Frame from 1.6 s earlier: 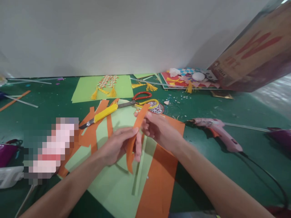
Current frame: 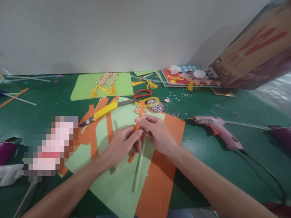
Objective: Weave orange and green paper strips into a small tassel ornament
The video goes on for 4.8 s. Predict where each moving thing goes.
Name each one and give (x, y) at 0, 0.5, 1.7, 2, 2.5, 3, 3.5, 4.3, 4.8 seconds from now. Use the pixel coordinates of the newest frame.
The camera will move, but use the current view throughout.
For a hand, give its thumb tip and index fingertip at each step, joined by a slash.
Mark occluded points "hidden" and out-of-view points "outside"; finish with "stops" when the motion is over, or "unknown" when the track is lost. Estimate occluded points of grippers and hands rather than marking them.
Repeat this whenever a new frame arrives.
long orange paper strip: (136, 128) (137, 127) (136, 127) (124, 156) (122, 160) (122, 161) (122, 162) (126, 157) (127, 159)
right hand: (135, 118)/(140, 125) (137, 117)/(139, 123) (136, 120)/(142, 127) (133, 124)/(141, 129) (134, 124)/(143, 129) (136, 120)/(141, 128) (135, 123)/(144, 130) (137, 121)/(143, 128) (139, 119)/(144, 125)

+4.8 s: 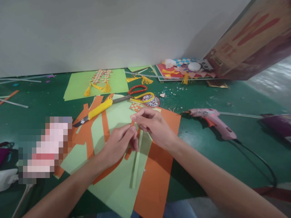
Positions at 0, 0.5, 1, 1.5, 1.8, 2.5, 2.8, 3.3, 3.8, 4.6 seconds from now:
long orange paper strip: (122, 157) (123, 155) (127, 150) (125, 149) (126, 144) (129, 129) (130, 126) (130, 125) (133, 123) (132, 123)

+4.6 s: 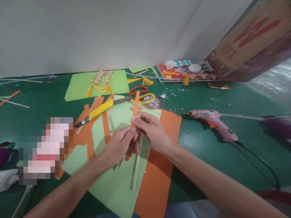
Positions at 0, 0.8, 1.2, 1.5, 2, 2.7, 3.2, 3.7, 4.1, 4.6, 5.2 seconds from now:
long orange paper strip: (133, 124) (133, 119) (135, 118) (133, 116) (134, 115) (134, 112) (136, 111) (135, 108) (135, 108) (138, 106) (139, 103)

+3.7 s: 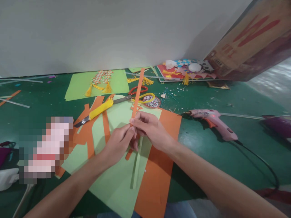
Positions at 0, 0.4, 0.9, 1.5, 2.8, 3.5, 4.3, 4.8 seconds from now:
long orange paper strip: (135, 108) (135, 107) (138, 106) (139, 102) (142, 99) (144, 99) (144, 95) (141, 97)
right hand: (129, 119)/(137, 126) (129, 118)/(138, 126) (132, 115)/(142, 123) (131, 115)/(141, 124) (130, 115)/(142, 125) (133, 112)/(145, 122) (129, 117)/(138, 127) (129, 116)/(139, 125)

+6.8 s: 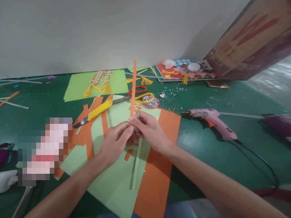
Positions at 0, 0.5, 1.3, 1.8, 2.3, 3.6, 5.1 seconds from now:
long orange paper strip: (133, 93) (138, 88) (144, 84) (146, 87) (155, 89) (147, 100) (145, 106)
right hand: (128, 115)/(138, 125) (129, 116)/(138, 124) (129, 116)/(138, 125) (131, 123)/(138, 125) (137, 118)/(143, 120) (134, 122)/(141, 123) (129, 120)/(143, 124)

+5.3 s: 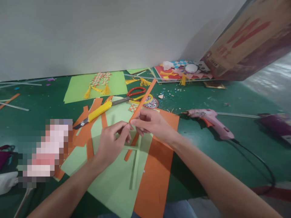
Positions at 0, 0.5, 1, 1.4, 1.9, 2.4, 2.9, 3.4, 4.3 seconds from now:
long orange paper strip: (139, 108) (138, 113) (134, 119) (132, 122) (131, 126) (127, 133) (126, 136) (122, 141) (119, 148)
left hand: (129, 126)/(131, 135) (130, 127)/(130, 137) (130, 126)/(130, 139) (130, 127)/(131, 138) (129, 130)/(129, 140) (131, 128)/(130, 140) (131, 127)/(130, 139) (130, 129)/(131, 139) (133, 129)/(133, 141)
right hand: (128, 123)/(137, 126) (135, 120)/(142, 123) (133, 125)/(139, 127) (135, 121)/(139, 123) (135, 124)/(140, 125) (134, 126)/(141, 126) (132, 125)/(138, 126) (128, 127)/(140, 130) (136, 116)/(147, 121)

